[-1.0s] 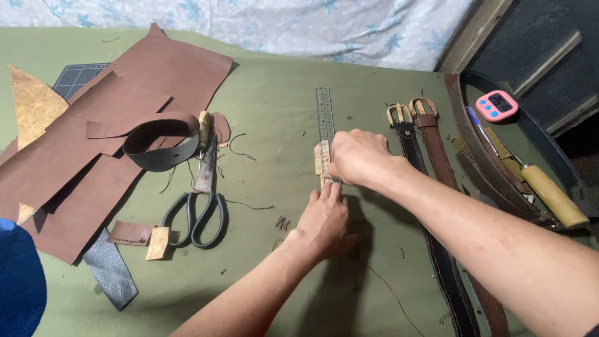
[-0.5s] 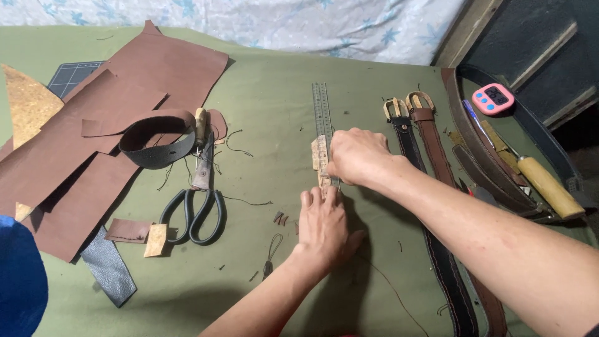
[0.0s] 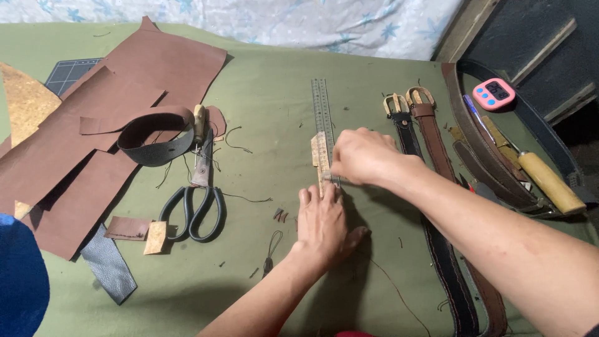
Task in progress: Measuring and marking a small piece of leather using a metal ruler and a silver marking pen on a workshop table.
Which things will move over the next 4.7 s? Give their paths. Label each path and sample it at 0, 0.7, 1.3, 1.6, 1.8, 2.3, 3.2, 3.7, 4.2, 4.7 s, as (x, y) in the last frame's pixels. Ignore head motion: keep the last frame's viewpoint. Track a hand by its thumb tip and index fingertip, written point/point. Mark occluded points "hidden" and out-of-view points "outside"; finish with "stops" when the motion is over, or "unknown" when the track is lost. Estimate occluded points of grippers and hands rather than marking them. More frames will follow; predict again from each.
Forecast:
silver marking pen: (330, 177) (330, 175) (325, 181) hidden hidden hidden (396, 161) (395, 168) stops
left hand: (363, 233)/(335, 192) (367, 238)/(337, 194) (366, 241)/(338, 192) (369, 245)/(337, 194) (373, 248)/(339, 191) (377, 248)/(337, 197) (371, 245)/(341, 191) (365, 240)/(337, 193) (351, 238)/(336, 187) (319, 195)/(310, 193)
right hand: (332, 164)/(339, 174) (335, 165)/(340, 176) (331, 177)/(340, 185) (329, 178)/(340, 183) (325, 179)/(338, 182) (327, 187)/(341, 188) (401, 176)/(391, 158) (398, 188)/(391, 165) (364, 185)/(365, 177) (326, 203)/(348, 184)

